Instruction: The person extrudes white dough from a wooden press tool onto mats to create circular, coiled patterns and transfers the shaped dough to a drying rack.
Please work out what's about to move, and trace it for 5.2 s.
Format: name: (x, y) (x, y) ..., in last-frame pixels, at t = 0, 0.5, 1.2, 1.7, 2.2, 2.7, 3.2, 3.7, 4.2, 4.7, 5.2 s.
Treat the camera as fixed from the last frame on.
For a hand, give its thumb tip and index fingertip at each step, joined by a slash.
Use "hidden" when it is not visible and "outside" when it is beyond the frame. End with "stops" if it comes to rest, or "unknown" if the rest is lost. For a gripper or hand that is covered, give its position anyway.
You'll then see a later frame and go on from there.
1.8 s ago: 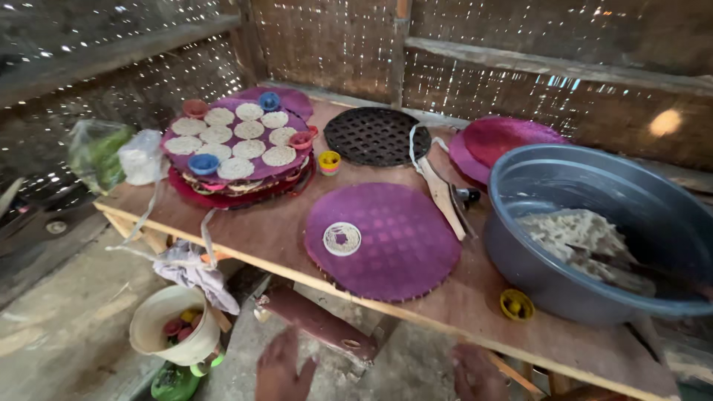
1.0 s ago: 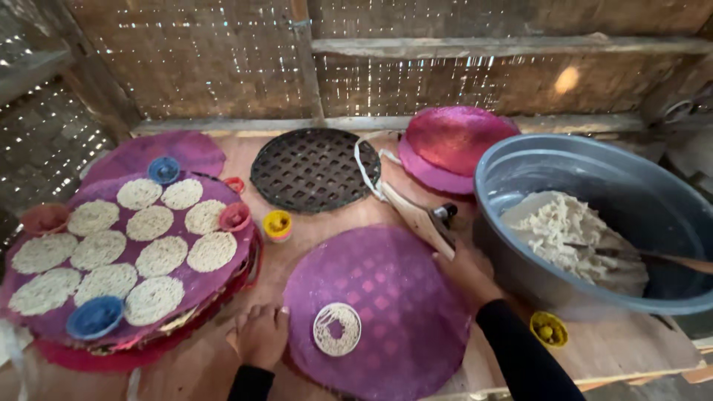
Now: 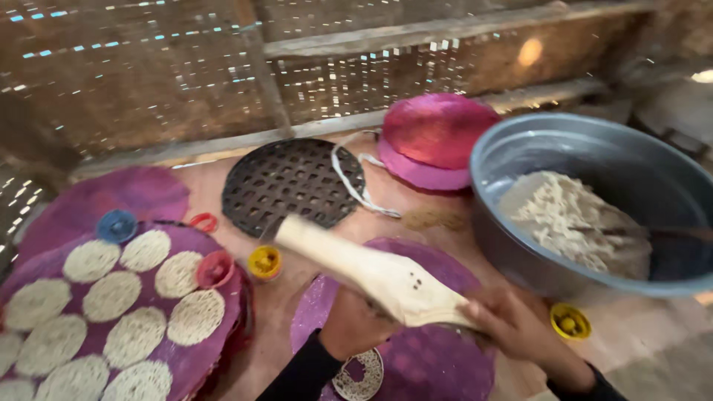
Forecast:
light wooden plunger with handle: (396, 285) (463, 301) (636, 236) (361, 266) (325, 273) (325, 274) (349, 290) (365, 283) (366, 298) (386, 296) (379, 297)
press barrel with dark wooden handles: (379, 306) (414, 325) (400, 358) (287, 360) (290, 351) (321, 346) (350, 371) (365, 374) (379, 380) (405, 364) (410, 365)
long wooden spatula: (646, 233) (646, 233) (646, 233) (646, 233) (646, 233) (646, 233) (570, 213) (613, 208) (573, 226) (608, 230) (608, 252)
left hand: (405, 308)/(410, 287) (413, 312)/(416, 289) (421, 374)/(417, 332) (285, 323)/(286, 286) (267, 314)/(278, 299) (267, 340)/(270, 314) (290, 345)/(303, 325) (330, 329)/(347, 313) (340, 364)/(339, 326) (377, 363)/(365, 328) (402, 348)/(385, 320)
right hand: (468, 308)/(460, 323) (437, 242)/(443, 219) (682, 201)/(653, 207) (458, 284)/(464, 261) (557, 253)/(552, 245) (631, 201)/(638, 203) (547, 217)/(535, 216) (584, 210)/(580, 209) (543, 235)/(533, 230) (578, 227)/(575, 230) (580, 257)/(567, 250)

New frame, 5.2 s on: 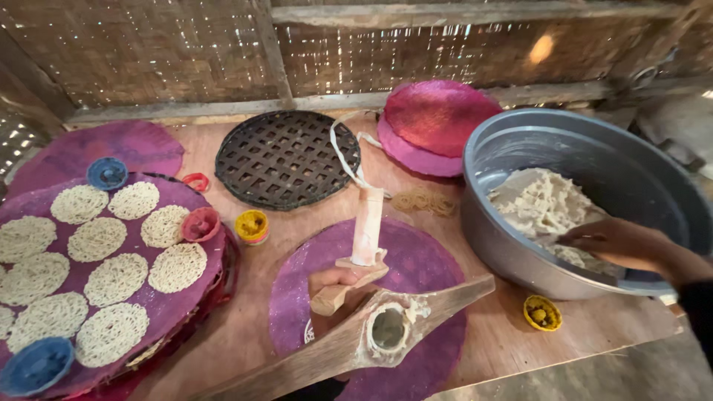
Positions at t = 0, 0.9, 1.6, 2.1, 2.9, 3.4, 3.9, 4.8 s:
light wooden plunger with handle: (362, 256) (322, 224) (316, 232) (309, 235) (309, 224) (307, 215) (312, 216) (380, 314)
press barrel with dark wooden handles: (388, 327) (366, 283) (358, 286) (360, 287) (360, 282) (341, 261) (325, 264) (258, 275)
long wooden spatula: (596, 241) (493, 271) (468, 296) (391, 306) (385, 298) (413, 282) (472, 266) (567, 240)
left hand: (380, 307)/(367, 281) (368, 260)/(330, 245) (353, 259)/(317, 255) (350, 257)/(315, 258) (352, 252)/(320, 252) (353, 254)/(330, 247) (333, 251)/(324, 244) (277, 279)/(295, 263)
right hand: (569, 245)/(557, 239) (508, 280)/(496, 264) (516, 335)/(501, 295) (440, 334)/(414, 296) (419, 332)/(408, 290) (454, 309)/(452, 300) (435, 345)/(437, 319) (384, 305)/(334, 326)

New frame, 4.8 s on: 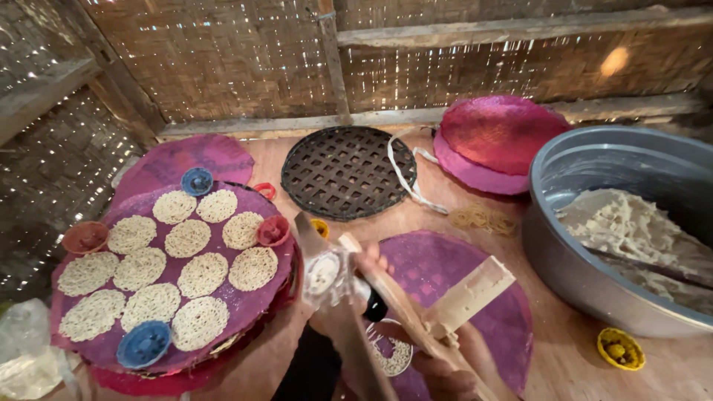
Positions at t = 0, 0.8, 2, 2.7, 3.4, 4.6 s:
light wooden plunger with handle: (437, 325) (501, 263) (491, 286) (492, 287) (488, 269) (427, 295)
press barrel with dark wooden handles: (326, 278) (394, 309) (446, 299) (447, 297) (441, 297) (407, 314)
purple mat on woven tray: (435, 317) (435, 317) (418, 316) (418, 294) (408, 289) (408, 289)
left hand: (344, 283)/(360, 269) (430, 333)/(408, 301) (357, 286)/(333, 271) (351, 297)/(333, 288) (291, 211)/(350, 195) (324, 242)/(338, 243)
right hand: (440, 317)/(391, 334) (504, 314)/(525, 247) (542, 353)/(512, 342) (541, 355)/(512, 339) (549, 315)/(517, 327) (474, 312)/(492, 351)

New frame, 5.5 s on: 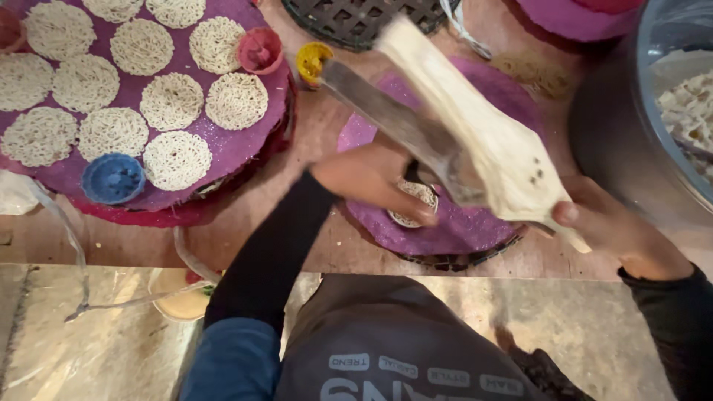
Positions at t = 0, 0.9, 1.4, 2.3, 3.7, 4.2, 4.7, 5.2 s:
light wooden plunger with handle: (504, 158) (455, 147) (459, 155) (561, 212) (480, 187) (464, 187) (458, 181) (460, 182)
press barrel with dark wooden handles: (455, 169) (404, 170) (404, 176) (510, 201) (441, 201) (429, 201) stops
white ring mold: (412, 203) (416, 211) (474, 222) (418, 209) stops
purple mat on woven tray: (440, 156) (440, 156) (440, 156) (440, 163) (479, 189) stops
left hand: (429, 221)/(452, 129) (444, 189)/(444, 149) (451, 194)/(451, 150) (443, 279)/(462, 262) (336, 66)/(387, 66) (327, 76)/(356, 81) (321, 76)/(350, 84) (328, 82)/(349, 94)
right hand: (562, 209)/(519, 198) (413, 235)/(422, 170) (455, 243)/(456, 216) (568, 296)/(545, 260) (526, 221)/(492, 238) (513, 210)/(482, 229) (506, 204)/(483, 217) (503, 207)/(482, 233)

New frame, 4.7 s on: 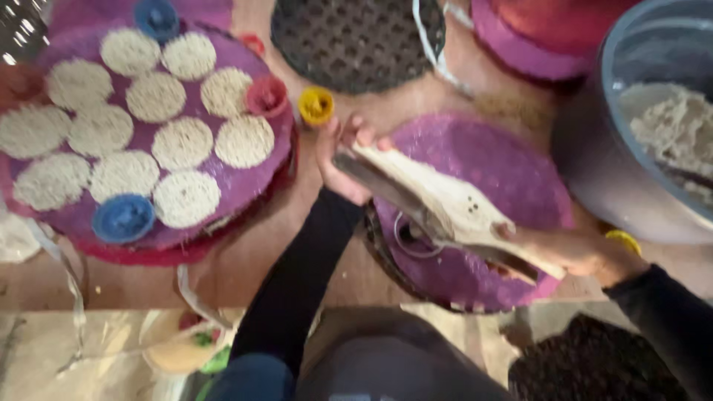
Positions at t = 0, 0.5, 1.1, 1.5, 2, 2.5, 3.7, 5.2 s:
press barrel with dark wooden handles: (426, 223) (430, 224) (430, 226) (430, 225) (429, 226) (424, 225) (427, 230) (426, 203)
left hand: (330, 121)/(356, 126) (336, 125)/(355, 134) (333, 122)/(352, 132) (336, 121)/(356, 131) (335, 122)/(354, 134) (331, 125)/(350, 137) (336, 138)/(349, 150) (325, 109)/(368, 104)
right hand: (503, 227)/(483, 242) (501, 230)/(484, 258) (501, 231)/(485, 257) (502, 228)/(484, 254) (499, 235)/(480, 260) (498, 231)/(475, 254) (500, 229)/(490, 267) (498, 223)/(488, 222)

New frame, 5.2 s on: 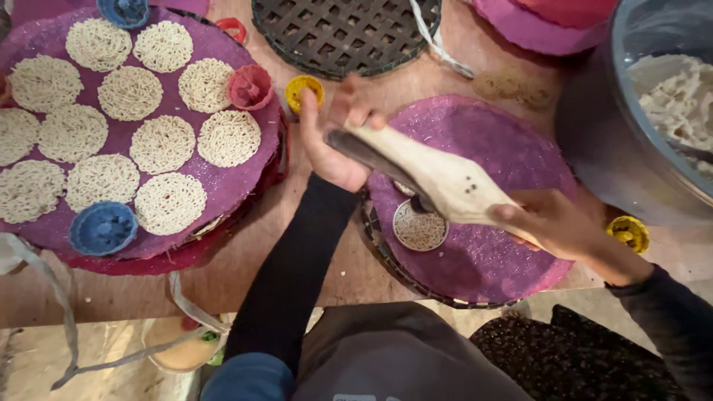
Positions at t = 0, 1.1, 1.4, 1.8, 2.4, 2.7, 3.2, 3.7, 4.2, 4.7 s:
light wooden plunger with handle: (451, 186) (417, 146) (414, 145) (438, 186) (562, 234) (549, 233) (474, 231) (542, 246) (589, 264) (622, 270)
press barrel with dark wooden handles: (418, 194) (376, 157) (371, 158) (391, 181) (517, 225) (509, 226) (427, 221) (490, 248) (474, 250) (463, 229)
white ring mold: (420, 224) (418, 217) (482, 230) (472, 256) (472, 256) (472, 256) hidden hidden hidden hidden
purple mat on woven tray: (474, 200) (474, 200) (474, 200) (474, 200) (485, 195) (508, 198) stops
left hand: (302, 96)/(349, 89) (432, 186)/(433, 157) (432, 182)/(426, 153) (444, 222)/(450, 190) (438, 307)/(444, 295) (411, 290)/(411, 279) (474, 266)/(474, 202) (516, 236)/(499, 219) (462, 274)/(468, 247) (453, 267)/(478, 232)
right hand: (495, 211)/(484, 209) (409, 243)/(429, 190) (465, 261)/(488, 198) (588, 224)/(552, 198) (548, 302)/(546, 283) (536, 300)/(538, 273) (503, 299)/(501, 266) (549, 157)/(562, 134) (572, 248)/(590, 228) (612, 257)/(644, 236)

